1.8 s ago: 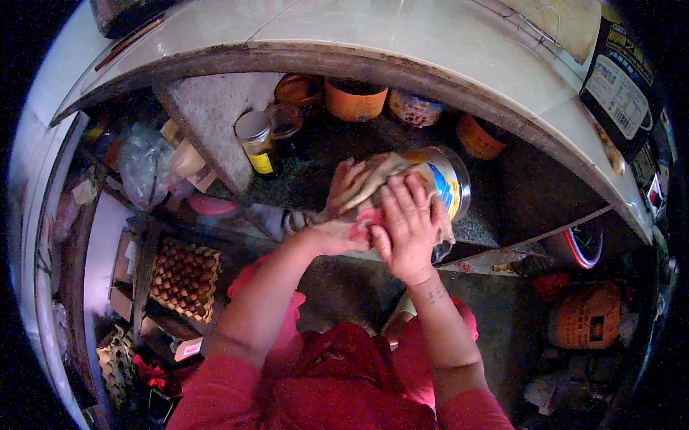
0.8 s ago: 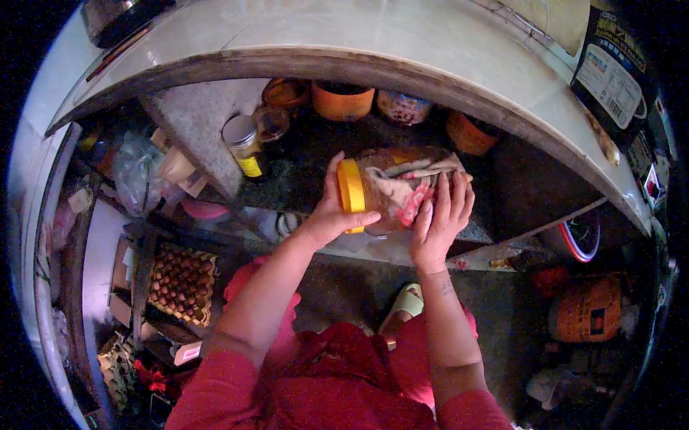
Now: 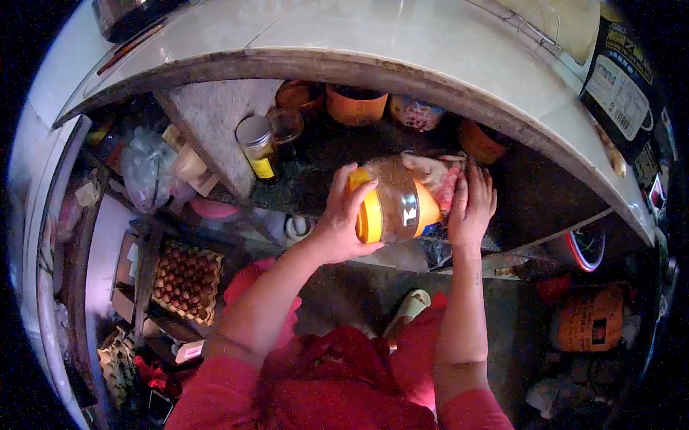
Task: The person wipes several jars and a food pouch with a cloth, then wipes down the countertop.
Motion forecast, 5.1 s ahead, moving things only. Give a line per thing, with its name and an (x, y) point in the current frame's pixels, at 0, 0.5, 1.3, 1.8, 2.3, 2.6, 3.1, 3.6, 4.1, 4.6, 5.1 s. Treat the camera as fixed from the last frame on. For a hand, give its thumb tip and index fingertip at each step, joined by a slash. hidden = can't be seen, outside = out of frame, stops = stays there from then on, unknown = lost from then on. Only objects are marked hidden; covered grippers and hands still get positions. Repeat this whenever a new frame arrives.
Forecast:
beige cloth with red print: (441, 182) (373, 206) (439, 188) (372, 206) (424, 185) (389, 192) (414, 187) (426, 193) (367, 210) (427, 182) (358, 205)
left hand: (376, 245)/(370, 175) (386, 233)/(391, 188) (383, 230)/(345, 165) (381, 240)/(385, 192) (381, 247)/(369, 174) (378, 249)/(381, 189) (377, 244)/(373, 176) (378, 232)/(343, 162) (364, 240)/(338, 168) (369, 241)/(353, 173) (371, 239)/(358, 174)
right hand: (459, 183)/(469, 162) (352, 234)/(365, 195) (456, 196)/(470, 173) (354, 231)/(370, 189) (444, 185)/(455, 162) (390, 211)/(410, 176) (429, 190)/(442, 163) (439, 205)/(460, 178) (368, 232)/(377, 194) (443, 186)/(457, 161) (347, 241)/(353, 203)

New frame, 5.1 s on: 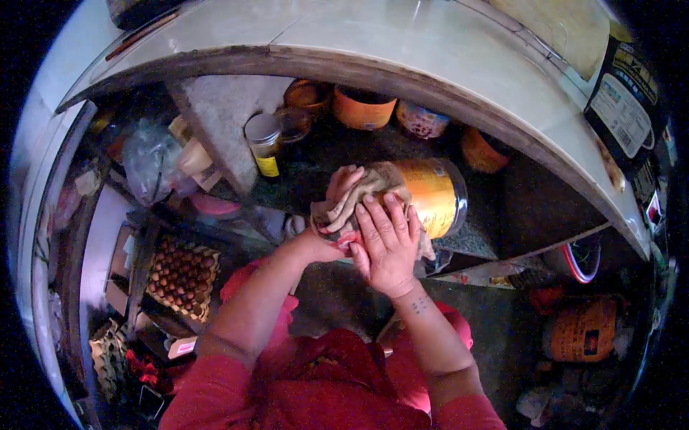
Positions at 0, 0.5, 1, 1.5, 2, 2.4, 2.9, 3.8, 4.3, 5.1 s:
large clear plastic jar with yellow lid: (407, 203) (405, 202) (402, 196) (409, 204) (411, 206) (412, 204) (414, 205) (419, 211) (414, 209) (413, 204)
beige cloth with red print: (365, 209) (432, 188) (430, 188) (370, 213) (427, 190) (444, 186) (386, 208) (420, 191) (446, 195) (384, 217)
left hand: (374, 243)/(366, 178) (373, 244)/(362, 169) (380, 238)/(342, 161) (372, 250)/(373, 196) (377, 248)/(370, 175) (384, 250)/(363, 170) (378, 246)/(371, 183) (391, 251)/(379, 185) (393, 236)/(351, 169) (367, 215)/(370, 185)
right hand: (352, 243)/(360, 206) (451, 190)/(460, 167) (442, 198)/(459, 173) (366, 235)/(375, 199) (444, 192)/(456, 169) (467, 193)/(477, 175) (400, 218)/(416, 184) (436, 188)/(446, 167) (467, 200)/(480, 181) (383, 236)/(386, 201)

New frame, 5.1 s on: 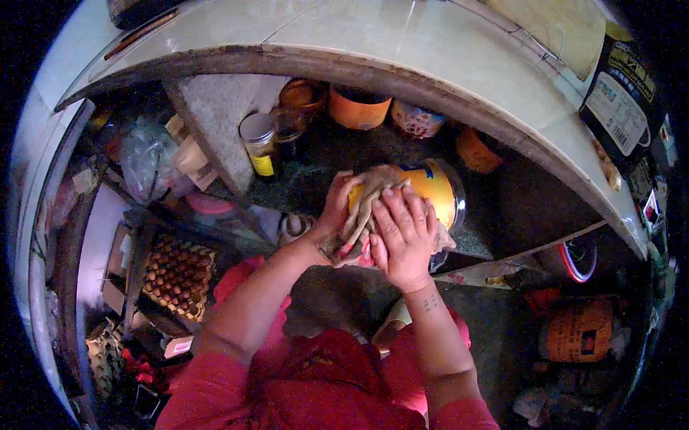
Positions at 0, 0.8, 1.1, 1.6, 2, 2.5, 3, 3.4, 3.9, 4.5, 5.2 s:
beige cloth with red print: (377, 215) (439, 193) (436, 198) (376, 213) (382, 210) (426, 187) (431, 211) (385, 218) (418, 195) (384, 210) (424, 198)
left hand: (361, 215)/(364, 185) (374, 251)/(347, 169) (375, 245)/(348, 172) (368, 253)/(375, 196) (373, 254)/(379, 222) (383, 248)/(365, 176) (383, 238)/(351, 167) (376, 243)/(359, 182) (367, 242)/(363, 176) (374, 247)/(382, 196) (390, 245)/(362, 176)
right hand: (376, 234)/(379, 200) (460, 190)/(468, 179) (454, 202)/(469, 183) (345, 239)/(353, 198) (381, 194)/(391, 167) (455, 180)/(462, 163) (444, 220)/(468, 198) (379, 231)/(390, 194) (439, 191)/(451, 168) (383, 215)/(401, 179) (447, 186)/(458, 169)

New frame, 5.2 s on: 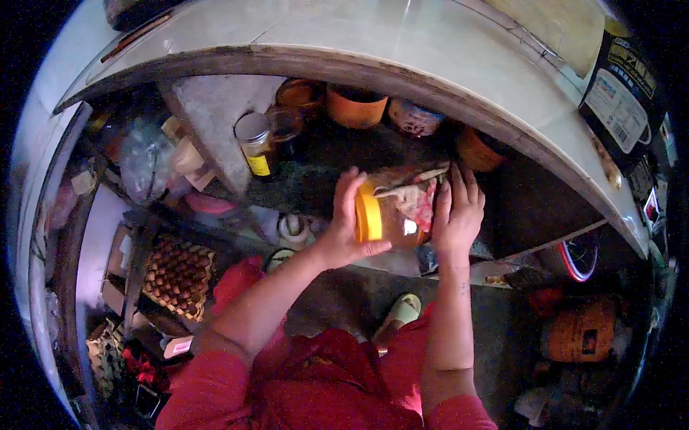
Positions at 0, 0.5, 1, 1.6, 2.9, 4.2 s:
beige cloth with red print: (421, 197) (410, 216) (382, 219) (396, 209) (428, 212) (439, 198)
left hand: (386, 245)/(358, 175) (376, 241)/(349, 168) (377, 240)/(363, 185) (376, 252)/(387, 201) (378, 244)/(344, 175) (378, 254)/(382, 197)
right hand: (444, 185)/(455, 168) (423, 223)/(441, 192) (369, 225)/(382, 196) (378, 221)/(401, 192) (431, 221)/(450, 194) (461, 189)/(470, 173)

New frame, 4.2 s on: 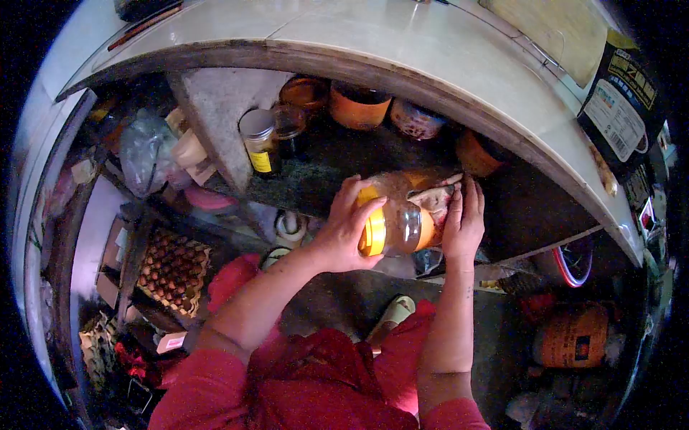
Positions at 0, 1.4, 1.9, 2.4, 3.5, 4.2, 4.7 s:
large clear plastic jar with yellow lid: (409, 212) (407, 210) (413, 206) (399, 201) (402, 201) (403, 191) (377, 191)
beige cloth with red print: (438, 200) (406, 209) (444, 201) (435, 206) (403, 210) (454, 202) (429, 207)
left hand: (377, 254)/(383, 197) (378, 251)/(370, 186) (385, 252)/(367, 182) (373, 224)/(335, 166) (377, 251)/(361, 186) (379, 237)/(332, 162) (330, 182)/(324, 169)
right hand: (460, 192)/(469, 176) (403, 194)/(418, 170) (464, 192)/(473, 179) (452, 206)/(467, 189) (384, 199)/(394, 171) (467, 194)/(460, 185) (425, 201)/(442, 177)

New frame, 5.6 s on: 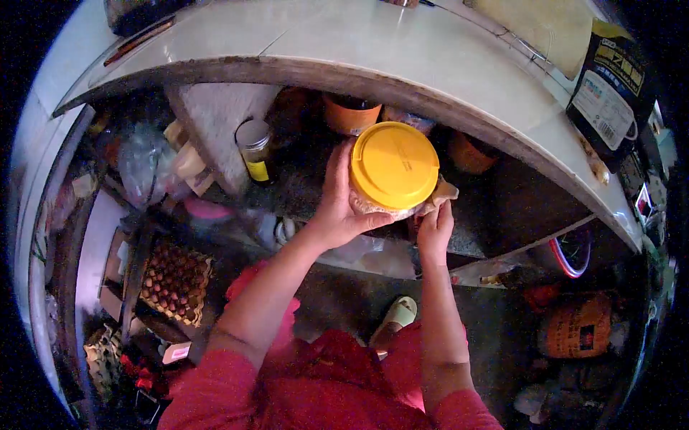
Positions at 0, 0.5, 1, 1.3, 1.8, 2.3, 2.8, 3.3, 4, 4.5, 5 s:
large clear plastic jar with yellow lid: (391, 177) (394, 178) (395, 190) (388, 185) (387, 169) (390, 189) (395, 177) (389, 186) (408, 183) (384, 178) (392, 176)
beige cloth with red print: (437, 198) (470, 178) (375, 139) (384, 124) (382, 173) (380, 166) (430, 168) (405, 153) (451, 219) (421, 194) (391, 218)
left hand: (388, 216)/(346, 142) (400, 192)/(366, 113) (406, 189)/(383, 141) (403, 185)/(380, 136) (379, 167)/(385, 137) (390, 185)/(387, 157) (398, 182)/(371, 138) (394, 187)/(368, 141) (431, 153)/(386, 94) (427, 133)/(409, 114) (429, 132)/(410, 115)
right hand: (433, 195)/(426, 192) (486, 171)/(485, 156) (374, 130)/(392, 99) (387, 122)/(410, 100) (379, 173)/(402, 140) (373, 162)/(409, 119) (434, 167)/(429, 159) (393, 150)/(403, 132) (464, 216)/(464, 209) (402, 200)/(430, 177) (366, 229)/(392, 206)

